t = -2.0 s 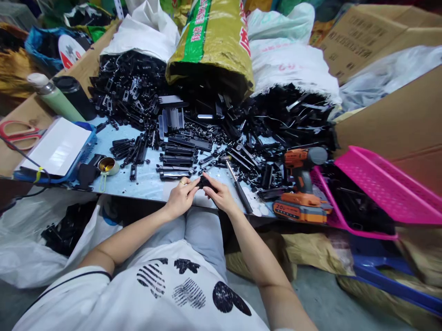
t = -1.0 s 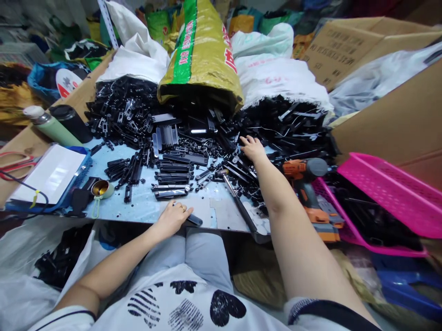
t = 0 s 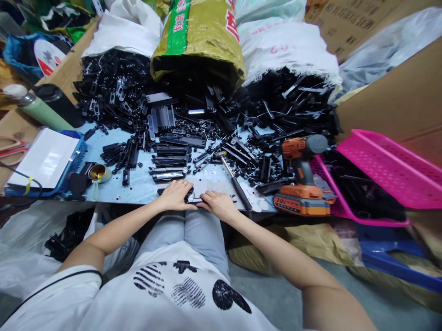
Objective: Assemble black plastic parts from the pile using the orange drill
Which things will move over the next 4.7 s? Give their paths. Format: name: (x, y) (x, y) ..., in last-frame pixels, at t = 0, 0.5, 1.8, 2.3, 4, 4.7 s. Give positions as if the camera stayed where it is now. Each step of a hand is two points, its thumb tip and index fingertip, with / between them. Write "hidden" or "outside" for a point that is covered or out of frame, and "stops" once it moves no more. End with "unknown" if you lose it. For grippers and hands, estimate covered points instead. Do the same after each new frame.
bunch of black plastic housings: (175, 192) (175, 192) (188, 191) (188, 191) (193, 259) hidden
thin black plastic strips: (200, 201) (209, 196) (214, 202) (214, 202) hidden hidden
left hand: (196, 205)/(192, 189) (196, 203)/(193, 190) (169, 183)/(169, 178) (173, 191)/(177, 186) (168, 268)/(195, 241) (187, 160)/(176, 149)

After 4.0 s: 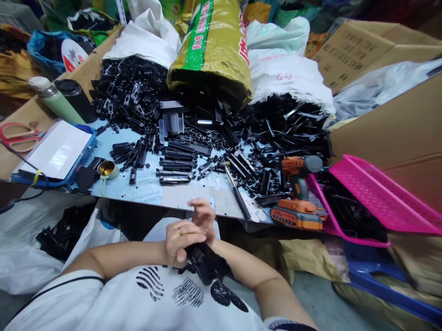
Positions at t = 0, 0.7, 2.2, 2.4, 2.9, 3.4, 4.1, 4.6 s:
bunch of black plastic housings: hidden hidden (212, 159) (217, 169) (170, 189) (206, 195) (204, 190) (196, 202)
small black latch inserts: hidden hidden hidden hidden (166, 127) (185, 194) (197, 190) hidden
left hand: (183, 264)/(203, 242) (195, 166)/(185, 154) (173, 139)/(176, 139) (172, 140)/(174, 138) (166, 134)/(169, 133) (186, 197)/(189, 189) (198, 193)/(201, 181) (190, 203)/(202, 193)
right hand: (191, 223)/(186, 209) (283, 170)/(289, 173) (208, 151)/(211, 153) (214, 161)/(212, 165) (168, 198)/(169, 187) (204, 184)/(202, 178) (204, 196)/(204, 179) (238, 158)/(240, 152)

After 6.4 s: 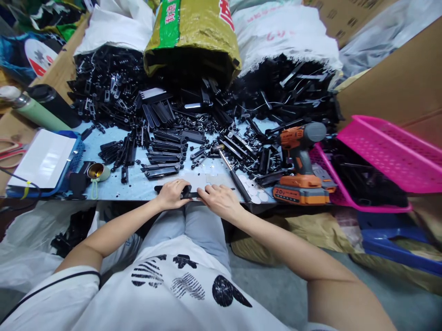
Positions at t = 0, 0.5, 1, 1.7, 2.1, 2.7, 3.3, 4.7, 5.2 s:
orange cordless drill: (302, 163) (302, 163) (302, 163) (302, 163) (302, 163) (302, 163) (302, 163) hidden (167, 103)
bunch of black plastic housings: (173, 190) (184, 187) (184, 187) (183, 188) (185, 188) (191, 192) (189, 256) hidden hidden
thin black plastic strips: (197, 195) (204, 196) (207, 196) (207, 196) (207, 196) (201, 196) hidden hidden hidden
left hand: (193, 198)/(189, 186) (196, 163)/(200, 158) (176, 160)/(178, 158) (166, 186)/(170, 183) (174, 192)/(178, 183) (192, 201)/(192, 185) (149, 247)/(179, 238) (193, 159)/(181, 143) (193, 157)/(181, 142)
right hand: (200, 197)/(201, 191) (205, 199)/(208, 192) (209, 140)/(208, 138) (202, 177)/(202, 176) (200, 186)/(198, 188) (202, 199)/(203, 187) (183, 229)/(174, 224) unknown

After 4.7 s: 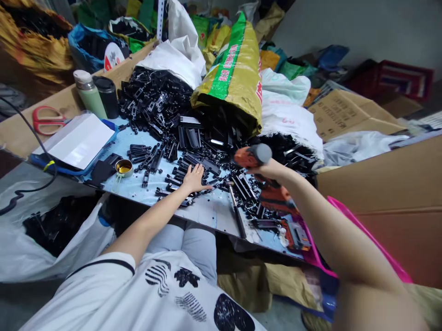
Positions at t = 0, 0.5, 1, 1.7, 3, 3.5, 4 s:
orange cordless drill: hidden (213, 137) (210, 148) (203, 168) (234, 156) (240, 160) hidden
left hand: (212, 185)/(204, 167) (212, 184)/(203, 167) (212, 185)/(202, 168) (200, 205)/(194, 183) (196, 181)/(194, 168) (193, 174)/(195, 166) (197, 185)/(196, 174)

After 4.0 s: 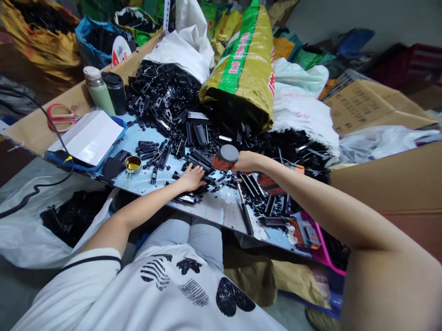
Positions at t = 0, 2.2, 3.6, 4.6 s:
left hand: (206, 182)/(205, 171) (174, 193)/(173, 190) (193, 194)/(188, 189) unknown

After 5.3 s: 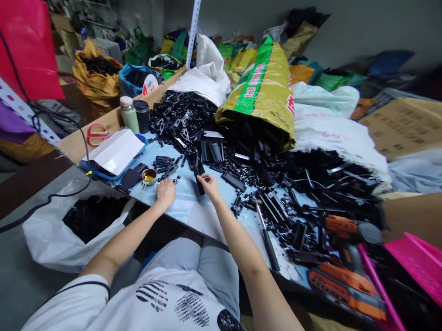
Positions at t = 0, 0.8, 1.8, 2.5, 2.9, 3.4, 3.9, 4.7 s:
bunch of black plastic housings: (200, 178) (221, 226) (231, 224) (241, 217) (242, 215) (221, 222) (219, 220) (215, 220)
small black latch inserts: hidden (196, 203) (218, 210) (233, 214) hidden hidden hidden hidden
left hand: (175, 186)/(174, 183) (203, 208)/(199, 201) (226, 215)/(222, 211) (233, 218)/(238, 207) (235, 212)/(242, 204) (215, 218)/(224, 209) (219, 219)/(223, 216) (232, 245)/(231, 224)
right hand: (197, 177)/(199, 178) (221, 229)/(219, 216) (237, 212)/(228, 208) (238, 220)/(239, 205) (237, 219)/(242, 203) (239, 213)/(241, 203) (284, 202)/(288, 196) (237, 242)/(238, 239)

